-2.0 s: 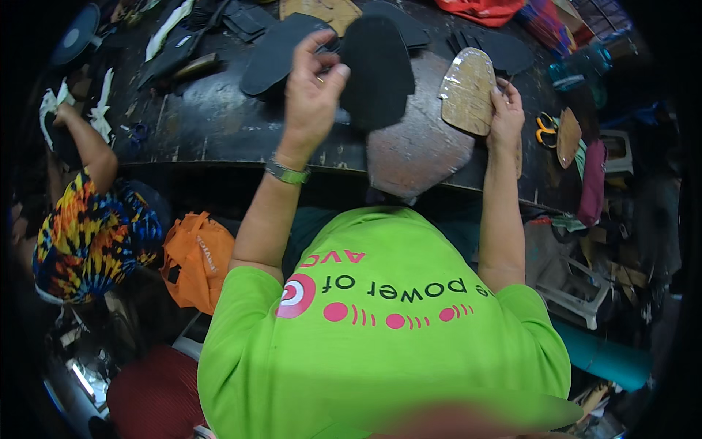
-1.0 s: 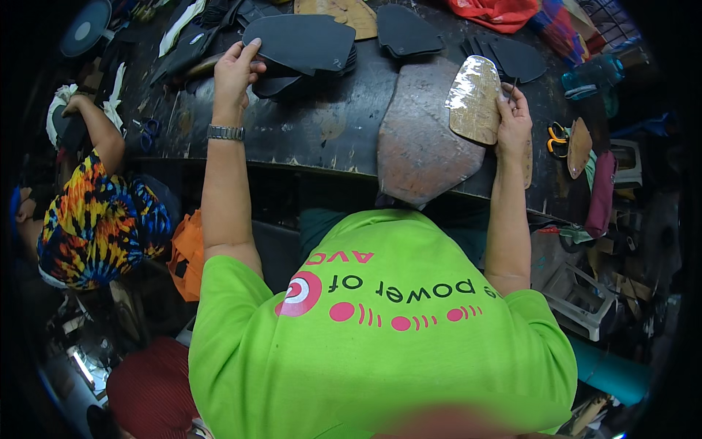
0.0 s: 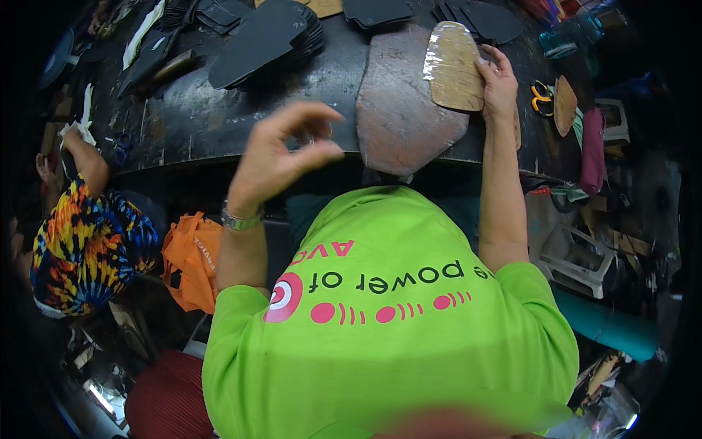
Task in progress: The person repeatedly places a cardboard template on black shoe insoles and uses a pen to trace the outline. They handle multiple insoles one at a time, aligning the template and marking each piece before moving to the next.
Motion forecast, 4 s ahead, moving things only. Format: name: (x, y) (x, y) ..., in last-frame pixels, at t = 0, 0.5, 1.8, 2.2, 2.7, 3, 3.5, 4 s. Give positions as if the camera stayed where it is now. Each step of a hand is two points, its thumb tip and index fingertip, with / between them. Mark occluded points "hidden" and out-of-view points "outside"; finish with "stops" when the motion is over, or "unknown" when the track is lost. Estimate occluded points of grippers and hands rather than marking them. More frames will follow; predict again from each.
tan cardboard template: (455, 67) (447, 76) (443, 93) (447, 97) (442, 82) (442, 80) (448, 83) (495, 56)
thin marking pen: (487, 61) (475, 70) hidden hidden (462, 87) (461, 85) (472, 86) (541, 98)
black insole piece: (376, 8) (376, 8) (376, 8) (376, 8) (376, 8) (376, 8) outside (408, 28)
left hand: (335, 156)/(334, 121) (415, 219)/(428, 208) (411, 190)/(412, 183) (409, 199)/(411, 199) (389, 211)/(419, 178) (400, 99)/(407, 74) (378, 23)/(368, 11) (401, 60)/(409, 50)
right hand: (475, 58)/(481, 46) (465, 68)/(472, 55) (472, 76)/(479, 70) (473, 89)/(478, 87) (442, 103)/(470, 74) (443, 97)/(471, 69) (463, 95)/(468, 83) (507, 77)/(513, 67)

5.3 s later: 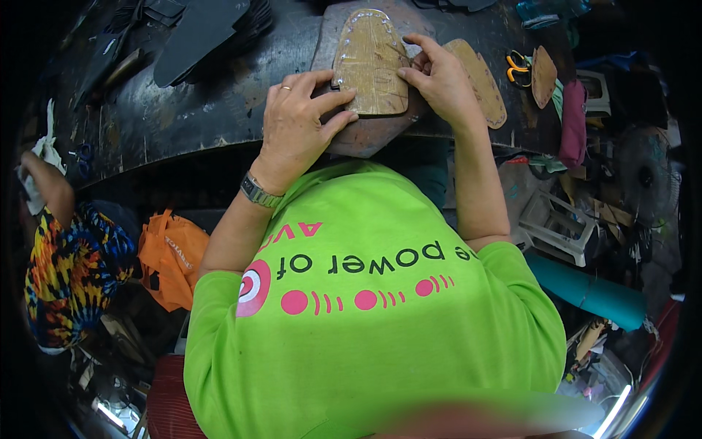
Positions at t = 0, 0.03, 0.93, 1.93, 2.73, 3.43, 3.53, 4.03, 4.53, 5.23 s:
thin marking pen: (401, 53) (401, 51) (393, 66) (396, 71) (439, 62) (423, 59) (424, 56) (429, 42) (427, 34) (420, 28)
left hand: (348, 116)/(349, 94) (349, 116)/(349, 95) (340, 109)/(344, 87) (345, 111)/(375, 40) (341, 107)/(391, 47) stops
right hand: (402, 69)/(407, 38) (403, 69)/(409, 36) (394, 106)/(396, 47) (393, 112)/(398, 49) (429, 68)/(426, 59) (415, 74)/(409, 63) (404, 77)/(402, 71) (415, 48)/(415, 44) (418, 33)/(420, 29) (400, 38)/(403, 32)

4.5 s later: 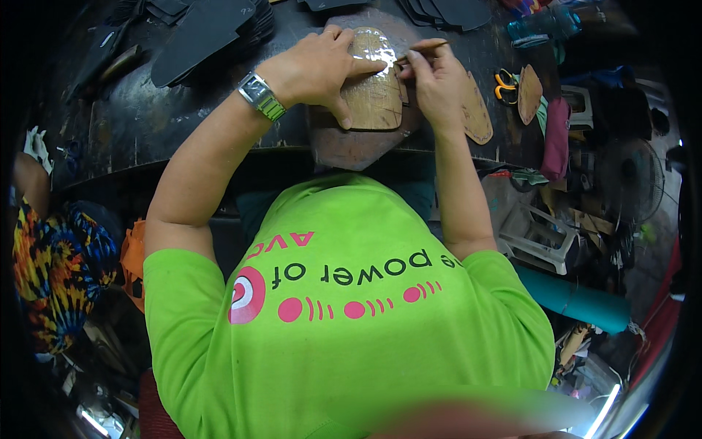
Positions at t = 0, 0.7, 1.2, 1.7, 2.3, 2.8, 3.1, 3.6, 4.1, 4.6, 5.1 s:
thin marking pen: (422, 52) (415, 45) (417, 45) (411, 37) (412, 28) (404, 27) (399, 23) (390, 17) (371, 19) (384, 21) (363, 29)
left hand: (334, 119)/(386, 62) (333, 119)/(384, 63) (334, 122)/(389, 63) (334, 124)/(386, 62) (335, 122)/(385, 62) (338, 123)/(387, 64) (334, 122)/(383, 64) (339, 123)/(383, 64) (337, 120)/(369, 63) (339, 123)/(339, 55) (338, 121)/(338, 54)
right hand: (413, 51)/(416, 47) (396, 54)/(399, 49) (409, 45)/(411, 41) (399, 38)/(400, 35) (402, 25)/(403, 22) (401, 19)/(401, 16) (385, 27)/(386, 24) (383, 18)/(383, 15) (366, 25)/(366, 22) (371, 23)/(372, 23) (355, 36)/(351, 33)

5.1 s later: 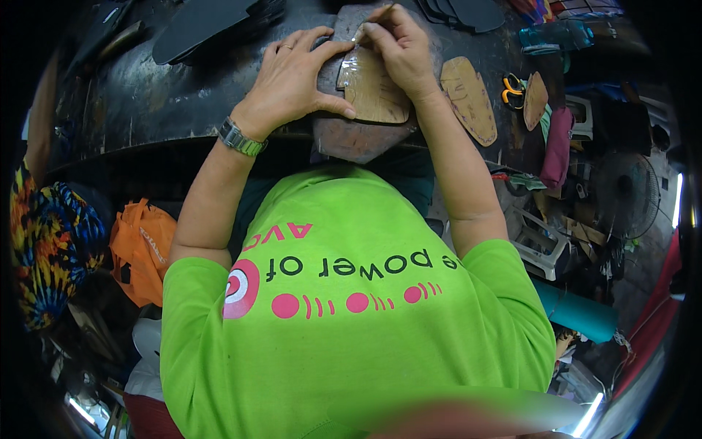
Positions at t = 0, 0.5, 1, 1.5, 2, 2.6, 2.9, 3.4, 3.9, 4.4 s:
tan cardboard template: (373, 72) (371, 74) (372, 74) (382, 60) (379, 64) (384, 72) (404, 68) (406, 62) (416, 63) (413, 63)
thin marking pen: (376, 20) (379, 34) (389, 40) (356, 74) (322, 115) (418, 65) (448, 59) (441, 59) (458, 64) (452, 61)
black insole piece: hidden hidden hidden hidden hidden (347, 70) (360, 64) (364, 73) (226, 9) (207, 9)
left hand: (343, 110)/(349, 43) (343, 109)/(349, 43) (344, 109)/(350, 41) (341, 105)/(352, 41) (330, 99)/(345, 45) (349, 117)/(358, 45) (352, 119)/(346, 35) (368, 59)/(354, 25) (200, 18)/(174, 7) (149, 39)/(107, 56)
right hand: (368, 26)/(364, 22) (363, 50)/(361, 38) (363, 58)/(359, 49) (345, 88)/(340, 77) (336, 107)/(327, 101) (404, 61)/(417, 59) (433, 53)/(441, 42) (425, 59)/(440, 40) (442, 58)/(445, 46) (438, 60)/(444, 49)

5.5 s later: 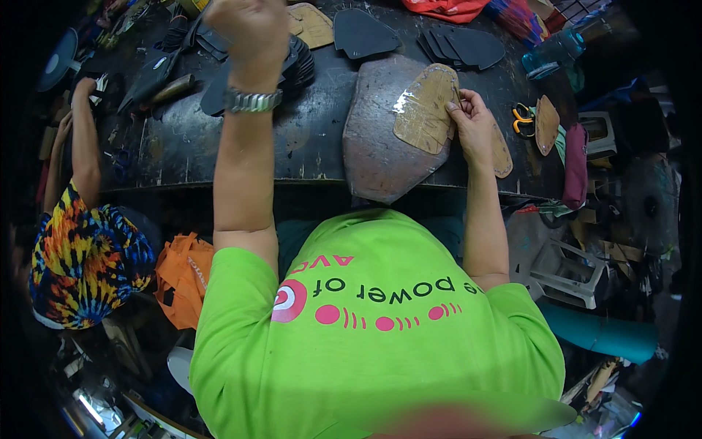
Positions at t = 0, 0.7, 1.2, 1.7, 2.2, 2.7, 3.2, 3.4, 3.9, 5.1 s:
tan cardboard template: (428, 109) (485, 92) (437, 75) (392, 91) (445, 78) (411, 110) (396, 115) (394, 115) stops
thin marking pen: (457, 99) (527, 103) (487, 86) (449, 94) (485, 100) (457, 96) (418, 96) (415, 97) (414, 97) (414, 119)
black insole piece: (365, 33) (397, 122) (399, 126) (405, 145) (396, 117) (378, 122) (391, 164) hidden hidden hidden
left hand: outside (385, 168)/(394, 155) (384, 163)/(390, 143) (400, 133)/(413, 108) (373, 140)/(364, 97) (373, 165)/(366, 128) (375, 163)/(369, 140) (376, 163)/(372, 146) (375, 164)/(371, 148) (371, 161)/(373, 142)
right hand: (447, 101)/(453, 91) (505, 96)/(513, 91) (461, 80)/(464, 73) (426, 87)/(431, 76) (461, 86)/(462, 80) (434, 103)/(439, 85) (414, 113)/(419, 84) (413, 114)/(417, 84) (413, 117)/(422, 84) (406, 143)/(409, 99)

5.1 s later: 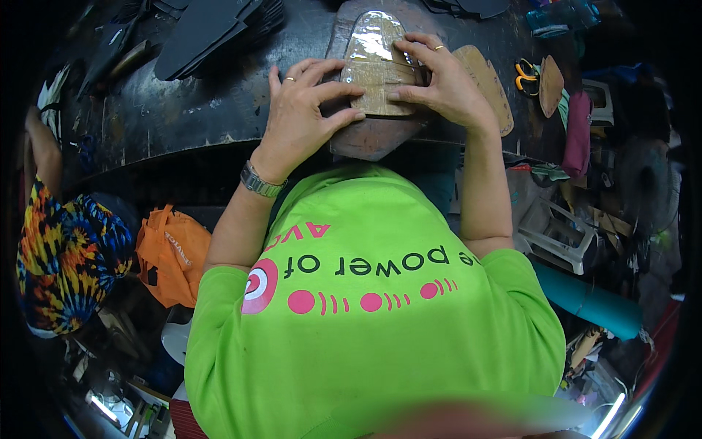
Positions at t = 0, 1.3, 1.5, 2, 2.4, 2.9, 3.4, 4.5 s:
thin marking pen: (404, 66) (396, 86) (426, 55) (460, 66) (443, 65) (433, 61) (399, 61) (417, 22)
left hand: (353, 112)/(356, 91) (341, 106)/(375, 34) (340, 103)/(378, 34) (343, 101)/(403, 64) stops
right hand: (394, 91)/(399, 44) (399, 121)/(387, 54) (418, 62)/(412, 44) (444, 68)/(435, 60) (426, 75)/(421, 69) (427, 60)/(425, 55) (408, 57)/(407, 50) (405, 29)/(407, 23)

